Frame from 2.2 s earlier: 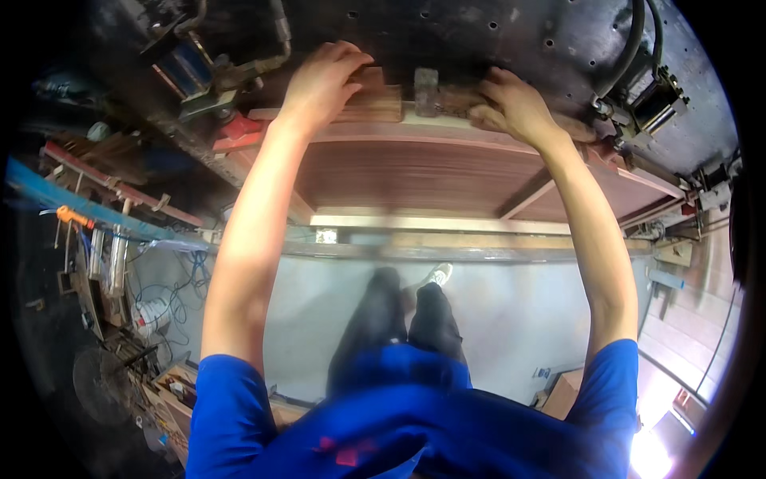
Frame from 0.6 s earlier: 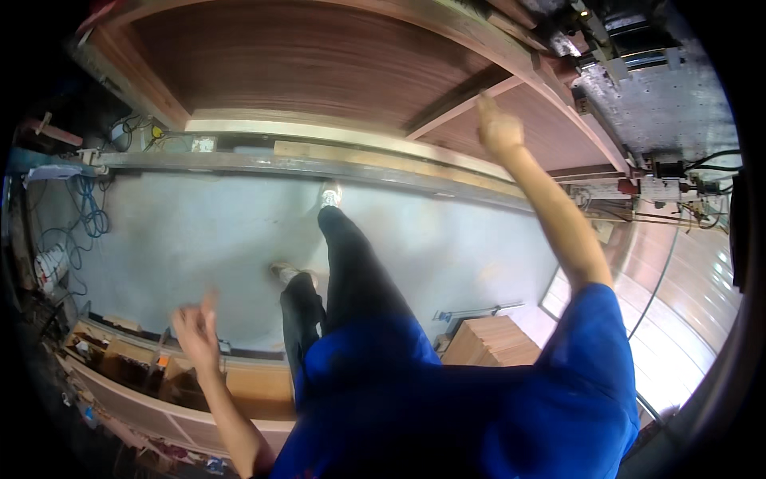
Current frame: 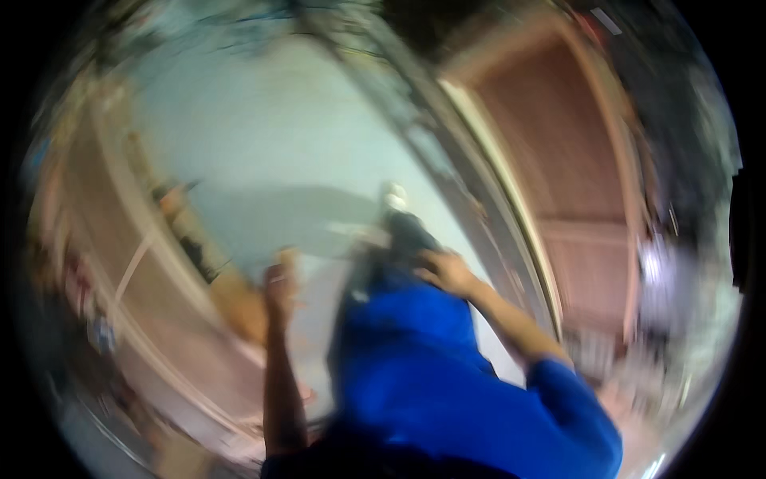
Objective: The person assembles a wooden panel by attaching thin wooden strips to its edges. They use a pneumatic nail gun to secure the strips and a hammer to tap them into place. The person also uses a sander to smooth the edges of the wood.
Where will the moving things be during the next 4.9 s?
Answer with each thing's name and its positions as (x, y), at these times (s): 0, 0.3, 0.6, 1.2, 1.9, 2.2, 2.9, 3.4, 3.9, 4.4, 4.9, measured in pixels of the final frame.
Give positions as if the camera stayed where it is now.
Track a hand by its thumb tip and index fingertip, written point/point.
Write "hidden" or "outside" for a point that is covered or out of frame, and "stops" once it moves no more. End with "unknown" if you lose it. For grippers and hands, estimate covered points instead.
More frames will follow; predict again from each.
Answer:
putty knife with wooden handle: hidden hidden hidden hidden (112, 240) (89, 240) (92, 211) stops
mallet with wooden handle: hidden hidden hidden hidden hidden hidden (52, 99) (71, 84) (46, 155) (48, 175) (53, 164)
small wooden block: (286, 263) (249, 232) (163, 209) (92, 179) (62, 184) stops
left hand: (284, 273)/(285, 268) (254, 246)/(250, 243) (137, 264)/(123, 259) (56, 352)/(50, 364) (48, 288)/(46, 315) (83, 249)/(75, 272) (124, 200)/(125, 219) (95, 176)/(87, 195) (77, 166)/(72, 184) stops
right hand: (422, 273)/(421, 255) (348, 218)/(351, 207) (157, 226)/(158, 217) (77, 183)/(81, 193) (88, 247)/(88, 248) (59, 242)/(51, 247) (99, 76)/(98, 75) (94, 62)/(89, 60) (56, 135)/(58, 130) (55, 157)/(57, 152) (60, 143)/(62, 137)

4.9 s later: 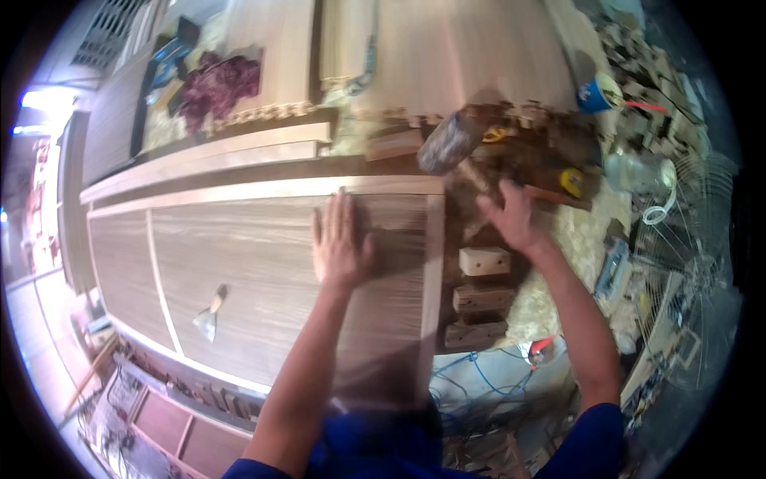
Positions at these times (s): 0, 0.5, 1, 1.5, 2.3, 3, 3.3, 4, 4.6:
putty knife with wooden handle: (212, 314) (212, 314) (212, 314) (209, 307) (257, 400) (423, 397) (422, 391) (437, 384) (424, 382)
mallet with wooden handle: (461, 153) (533, 237) stops
gray pneumatic nail gun: (612, 266) (612, 266) (585, 260) (579, 275) stops
left hand: (370, 235)/(346, 195) (349, 229)/(328, 192) (334, 248)/(326, 213) (239, 323)/(213, 301) (237, 381)/(231, 357) (263, 222)/(246, 194) stops
right hand: (484, 201)/(501, 202) (559, 249)/(564, 243) (585, 274)/(592, 266) (371, 378)/(370, 374) (282, 377)/(286, 367) (417, 377)/(421, 376) (420, 369)/(422, 371) (424, 369)/(424, 366) (419, 367)/(422, 364)

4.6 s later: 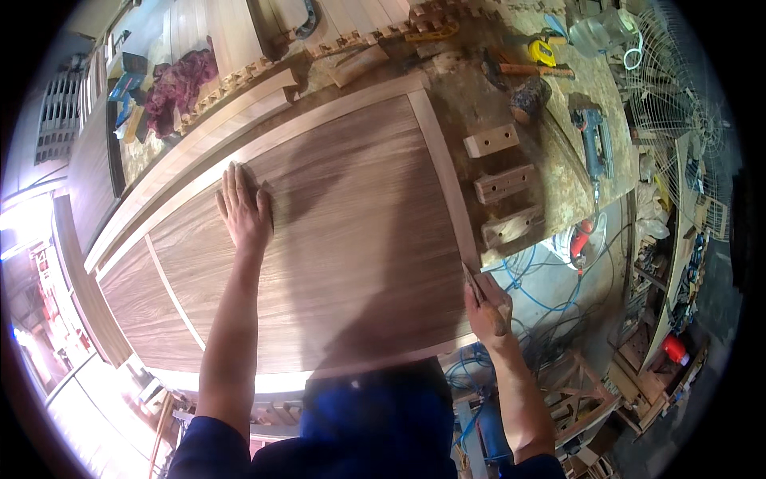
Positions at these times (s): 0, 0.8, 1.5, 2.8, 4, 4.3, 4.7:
putty knife with wooden handle: (481, 295) (412, 302) (296, 377) (254, 403) (177, 309) (187, 308) (193, 309)
gray pneumatic nail gun: (594, 140) (594, 140) (599, 180) (302, 290) (216, 302) (143, 247) (140, 242)
left hand: (260, 190)/(237, 165) (414, 305)/(412, 304) (311, 374)/(315, 376) (273, 405)/(268, 398) (201, 307)/(201, 313) (207, 311)/(205, 317) (209, 314)/(207, 318)
right hand: (470, 285)/(472, 281) (422, 352)/(428, 341) (592, 206)/(596, 196) (325, 300)/(337, 284) (248, 321)/(257, 302) (172, 263)/(176, 264) (168, 257)/(170, 256)

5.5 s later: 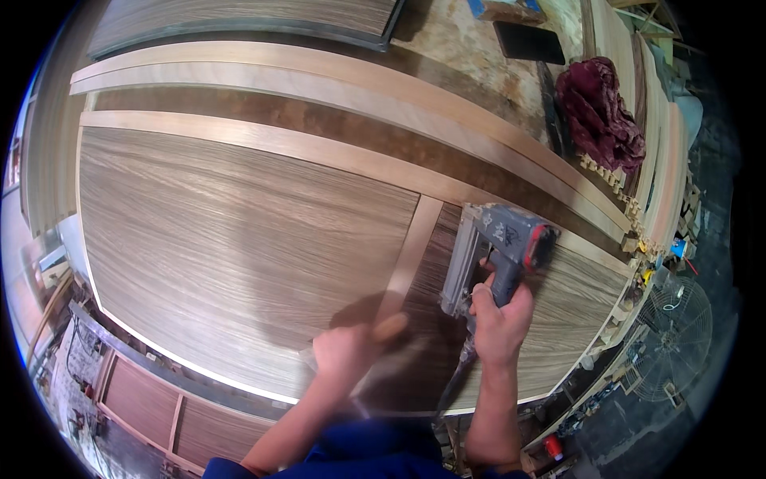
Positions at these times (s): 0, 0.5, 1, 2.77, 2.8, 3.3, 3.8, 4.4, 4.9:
putty knife with wooden handle: (375, 333) (378, 332) (374, 327) (508, 379) (507, 384) (516, 352) (539, 340) (543, 343) (543, 333)
gray pneumatic nail gun: (500, 249) (484, 256) (497, 310) (597, 371) (602, 364) (623, 316) (646, 280) (641, 279) (623, 344)
left hand: (383, 344)/(365, 340) (384, 343)/(366, 340) (381, 337)/(361, 335) (523, 393)/(528, 388) (524, 389)/(529, 384) (525, 377)/(523, 368) (542, 361)/(537, 357) (546, 362)/(538, 362) (544, 356)/(542, 351)
right hand: (478, 287)/(483, 264) (465, 296)/(467, 275) (477, 347)/(482, 328) (589, 384)/(590, 379) (594, 376)/(595, 372) (616, 329)/(616, 323) (643, 290)/(640, 289) (640, 290)/(639, 289) (614, 359)/(615, 351)

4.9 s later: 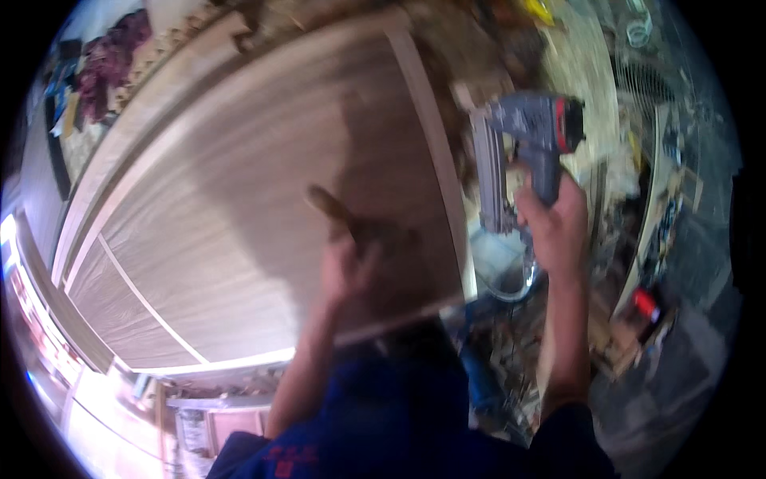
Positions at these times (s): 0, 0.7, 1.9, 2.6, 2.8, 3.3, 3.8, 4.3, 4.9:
putty knife with wooden handle: (341, 218) (324, 191) (372, 231) (368, 231) (364, 231) (366, 232) (364, 233) (305, 247) (327, 368)
gray pneumatic nail gun: (527, 146) (547, 299) (426, 60) (459, 64) (457, 75) (459, 77) (467, 92) (545, 241) (511, 312)
left hand: (374, 248)/(374, 240) (346, 214)/(346, 206) (393, 260)/(380, 266) (393, 260)/(382, 264) (392, 258)/(381, 263) (393, 259)/(378, 266) (391, 262)/(379, 266) (346, 267)/(347, 255) (366, 376)/(357, 355)
right hand: (522, 193)/(520, 172) (533, 325)/(535, 307) (426, 93)/(422, 74) (449, 106)/(451, 87) (451, 115)/(455, 99) (451, 117)/(456, 98) (458, 135)/(464, 113) (528, 280)/(535, 262) (500, 338)/(506, 318)

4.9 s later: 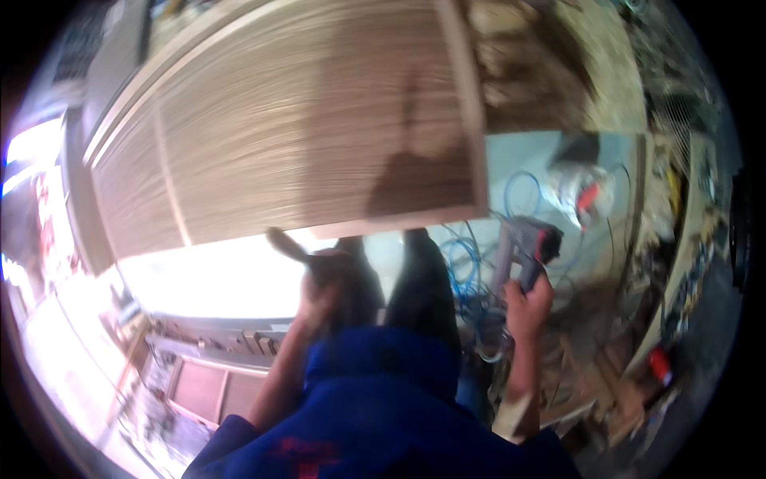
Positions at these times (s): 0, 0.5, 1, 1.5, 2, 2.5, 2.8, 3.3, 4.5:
putty knife with wooden handle: (305, 256) (260, 288) (219, 277) (434, 169) (453, 180) (464, 189) (492, 190) (266, 285) (229, 306)
gray pneumatic nail gun: (527, 251) (352, 236) (340, 267) (493, 287) (488, 256) (485, 250) (497, 271) (411, 263) (206, 236)
left hand: (344, 281)/(343, 258) (270, 301)/(260, 275) (240, 266)/(225, 247) (444, 176)/(454, 154) (460, 180)/(470, 153) (462, 182)/(473, 159) (483, 179)/(488, 161) (274, 286)/(272, 263) (229, 297)/(236, 294)
right hand: (511, 282)/(520, 263) (356, 266)/(362, 255) (332, 300)/(342, 280) (474, 306)/(483, 299) (475, 281)/(481, 273) (475, 274)/(483, 263) (476, 294)/(488, 284) (402, 296)/(414, 282) (213, 257)/(211, 252)

